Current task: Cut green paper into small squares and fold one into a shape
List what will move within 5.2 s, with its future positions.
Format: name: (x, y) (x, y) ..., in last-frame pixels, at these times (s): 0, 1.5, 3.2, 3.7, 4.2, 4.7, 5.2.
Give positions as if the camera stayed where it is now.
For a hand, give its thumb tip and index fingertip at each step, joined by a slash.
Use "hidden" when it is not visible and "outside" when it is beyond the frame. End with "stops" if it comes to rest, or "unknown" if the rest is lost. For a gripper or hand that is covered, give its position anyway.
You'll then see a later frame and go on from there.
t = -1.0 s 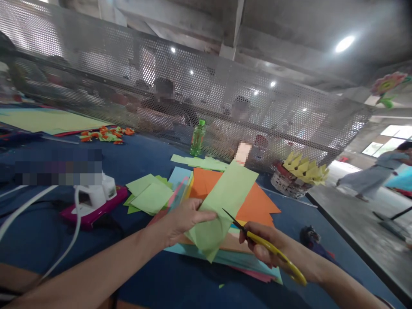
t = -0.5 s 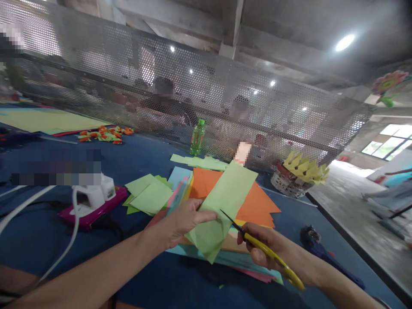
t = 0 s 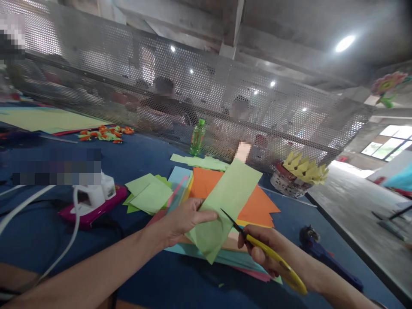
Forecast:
scissors with yellow and red handles: (260, 245) (254, 251) hidden (244, 251) (242, 251) stops
green paper strips: (236, 187) (239, 193) (238, 199) (229, 206) (226, 204) (224, 205) (216, 210)
small green paper squares: (209, 236) (208, 241) (207, 248) (208, 252) (208, 257) (207, 258) (205, 259)
left hand: (221, 217)/(223, 217) (222, 219)/(224, 217) (218, 228)/(221, 229) (218, 231)/(221, 231) (220, 237)/(223, 234) stops
right hand: (248, 251)/(245, 255) (247, 264)/(249, 261) unknown

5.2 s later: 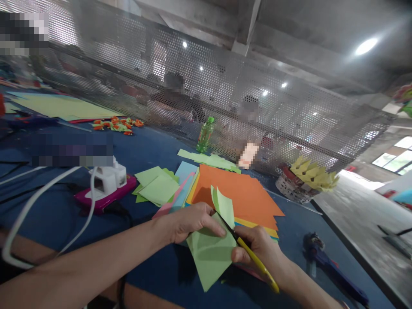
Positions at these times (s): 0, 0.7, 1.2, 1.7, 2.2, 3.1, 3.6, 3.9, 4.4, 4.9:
scissors with yellow and red handles: (246, 248) (269, 242) (285, 218) (266, 219) (296, 238) stops
green paper strips: (224, 207) (249, 238) (249, 238) (249, 238) (249, 238) (251, 232) (250, 235) (253, 241) (250, 241) (248, 235)
small green paper squares: (210, 254) (208, 241) (207, 204) (209, 212) (212, 214) (167, 190) (163, 186) stops
left hand: (226, 236)/(229, 232) (221, 227)/(221, 228) (216, 191)/(213, 196) (221, 200)/(215, 202) (222, 203)/(217, 206) (167, 175)/(170, 167) (230, 211)/(225, 205) (232, 214)/(229, 208) (231, 216)/(228, 208) (233, 218)/(227, 214)
right hand: (230, 256)/(237, 253) (256, 249)/(257, 246) (272, 215)/(271, 217) (253, 212)/(247, 213) (225, 213)/(235, 223) (251, 214)/(255, 220) (249, 222)/(249, 221) (247, 220)/(249, 222) (250, 226)/(253, 228) (249, 214)/(250, 216)

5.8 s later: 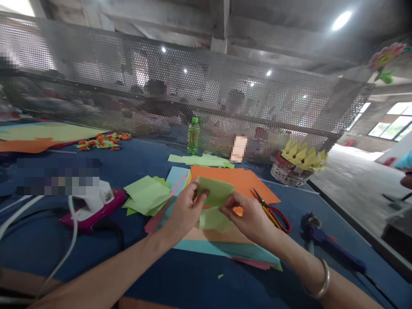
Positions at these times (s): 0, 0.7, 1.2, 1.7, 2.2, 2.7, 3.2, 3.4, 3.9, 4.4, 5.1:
green paper strips: (214, 196) (220, 203) (220, 204) (221, 206) (218, 209) (215, 206) (217, 212) (217, 213) (216, 213) (211, 206) (212, 207)
left hand: (208, 191)/(208, 190) (221, 199)/(221, 201) (224, 214)/(224, 208) (225, 216)/(226, 208) (224, 219)/(231, 210) (223, 219)/(230, 208) (225, 225)/(237, 228) (223, 224)/(237, 225) (224, 223)/(237, 227) (220, 220)/(222, 215) (221, 222)/(226, 215)
right hand: (224, 208)/(228, 211) (228, 202)/(232, 206) (226, 202)/(230, 205) (225, 202)/(230, 204) (225, 202)/(230, 202) (225, 202)/(226, 199) (240, 189)/(229, 176) (239, 190)/(227, 181) (237, 192)/(227, 183) (212, 239)/(208, 198) (217, 238)/(205, 202)

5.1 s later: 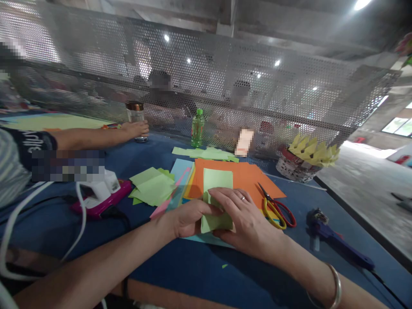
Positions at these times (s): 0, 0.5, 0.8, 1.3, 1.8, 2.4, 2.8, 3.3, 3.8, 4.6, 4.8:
green paper strips: (217, 199) (216, 199) (216, 199) (215, 197) (217, 197) (231, 189) (231, 188) (232, 185) (230, 185) stops
left hand: (226, 215)/(230, 208) (223, 203)/(229, 205) unknown
right hand: (221, 230)/(210, 195) (217, 229)/(212, 191) (215, 229)/(212, 192) (214, 228)/(213, 192) (234, 189)/(232, 185) (235, 189)/(235, 191) (236, 189)/(234, 191) (237, 188)/(233, 184) (235, 189)/(233, 187) (234, 186)/(235, 192) (235, 186)/(237, 194)

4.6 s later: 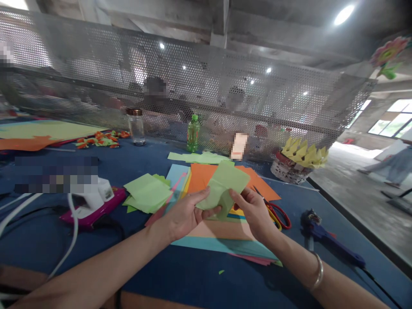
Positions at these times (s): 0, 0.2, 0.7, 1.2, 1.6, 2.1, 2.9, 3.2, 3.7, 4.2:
right hand: (229, 190)/(230, 196) (230, 190)/(233, 198) (230, 190)/(229, 194) (229, 190)/(228, 194) (235, 188)/(242, 183) (230, 192)/(233, 190) (231, 190)/(234, 198) (230, 190)/(234, 197) (231, 190)/(236, 192) (230, 192)/(230, 195)

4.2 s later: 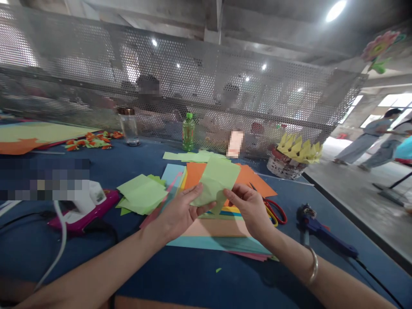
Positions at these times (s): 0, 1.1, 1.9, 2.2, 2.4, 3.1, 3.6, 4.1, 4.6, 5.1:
green paper strips: (217, 182) (218, 187) (218, 185) (215, 188) (215, 188) (224, 182) (227, 181) (216, 189) (209, 199) (203, 197)
left hand: (204, 186)/(210, 184) (204, 187)/(210, 185) (207, 187)/(215, 189) (198, 179)/(208, 185) (209, 190)/(213, 192) (205, 190)/(202, 196) (209, 198)/(203, 204) (207, 186)/(207, 186) (212, 196)/(212, 194) (208, 194)/(209, 197)
right hand: (225, 190)/(225, 194) (224, 190)/(226, 196) (224, 190)/(227, 197) (223, 192)/(226, 199) (223, 192)/(227, 200) (230, 185)/(234, 192) (231, 185)/(235, 191) (223, 193)/(225, 197) (218, 201)/(218, 203) (250, 189)/(254, 194)

